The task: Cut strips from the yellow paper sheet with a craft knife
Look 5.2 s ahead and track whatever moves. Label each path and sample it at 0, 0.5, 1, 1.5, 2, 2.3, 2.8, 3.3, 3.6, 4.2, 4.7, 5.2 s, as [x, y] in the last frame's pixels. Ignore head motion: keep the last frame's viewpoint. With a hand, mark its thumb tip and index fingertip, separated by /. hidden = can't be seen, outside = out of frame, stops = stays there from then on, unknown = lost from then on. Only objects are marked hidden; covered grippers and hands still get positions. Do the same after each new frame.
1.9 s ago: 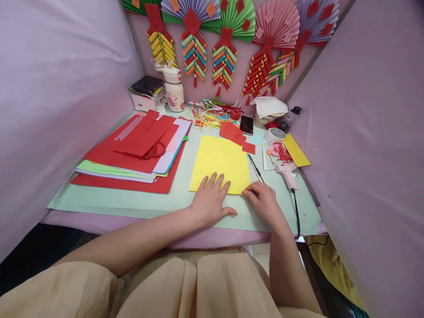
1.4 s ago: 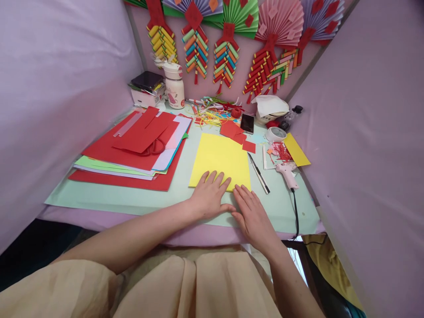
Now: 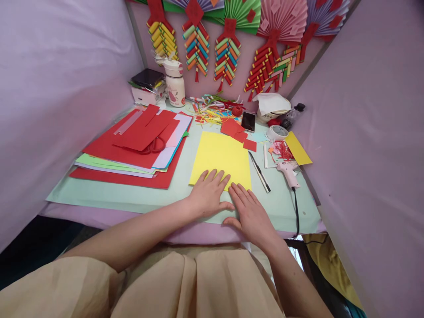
left hand: [235, 206]/[228, 176] [228, 220]/[225, 187] [228, 221]/[226, 188] [228, 222]/[224, 186] [229, 220]/[224, 186] [234, 222]/[237, 193] [239, 219]/[238, 192] unknown
right hand: [221, 220]/[228, 188] [222, 219]/[228, 188] [230, 221]/[238, 186] [228, 226]/[237, 191] [228, 222]/[237, 191] [231, 221]/[237, 191] [235, 222]/[243, 191] [238, 219]/[244, 194] [237, 222]/[243, 193] [238, 217]/[243, 193] [242, 213]/[245, 192] [256, 199]/[246, 193]

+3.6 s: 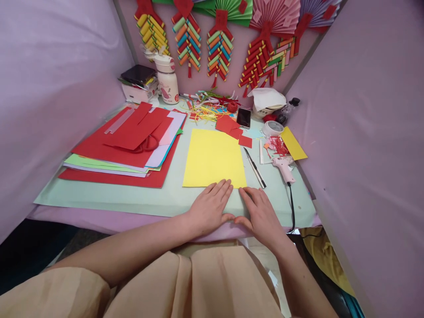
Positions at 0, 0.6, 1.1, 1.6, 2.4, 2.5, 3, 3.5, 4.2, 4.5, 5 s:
right hand: [232, 218]/[238, 189] [233, 214]/[238, 189] [237, 209]/[240, 188] [251, 196]/[241, 189] [254, 194]/[243, 188] [248, 194]/[238, 190] [247, 194]/[239, 192] [256, 193]/[245, 188] [234, 204]/[227, 189] [225, 204]/[223, 188] [224, 202]/[221, 187]

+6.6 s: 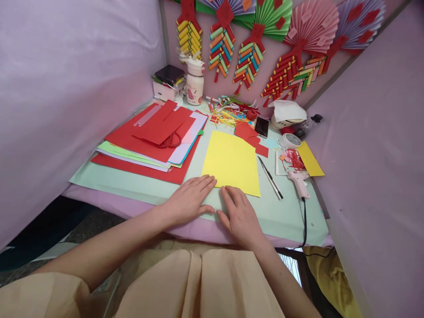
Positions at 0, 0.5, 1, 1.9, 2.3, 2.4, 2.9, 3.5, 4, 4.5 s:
left hand: [217, 210]/[217, 183] [214, 211]/[217, 185] [214, 211]/[216, 185] [205, 198]/[210, 178] [205, 200]/[210, 183] [205, 200]/[210, 183] [204, 198]/[210, 181] [200, 200]/[206, 184] [200, 203]/[206, 183] [198, 202]/[201, 183]
right hand: [219, 209]/[222, 189] [216, 207]/[219, 187] [215, 207]/[219, 187] [208, 208]/[211, 187] [207, 206]/[210, 186] stops

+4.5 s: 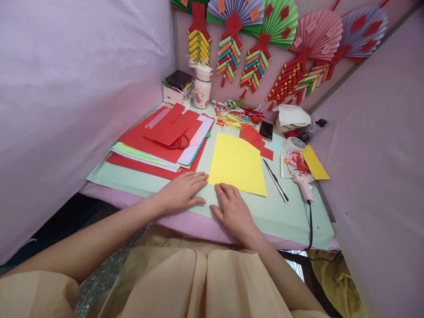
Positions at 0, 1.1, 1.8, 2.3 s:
left hand: [206, 200]/[208, 183] [207, 186]/[211, 186] [229, 211]/[233, 192] [233, 210]/[234, 191]
right hand: [213, 204]/[214, 186] [227, 197]/[219, 187] [247, 205]/[239, 192] [244, 203]/[236, 192]

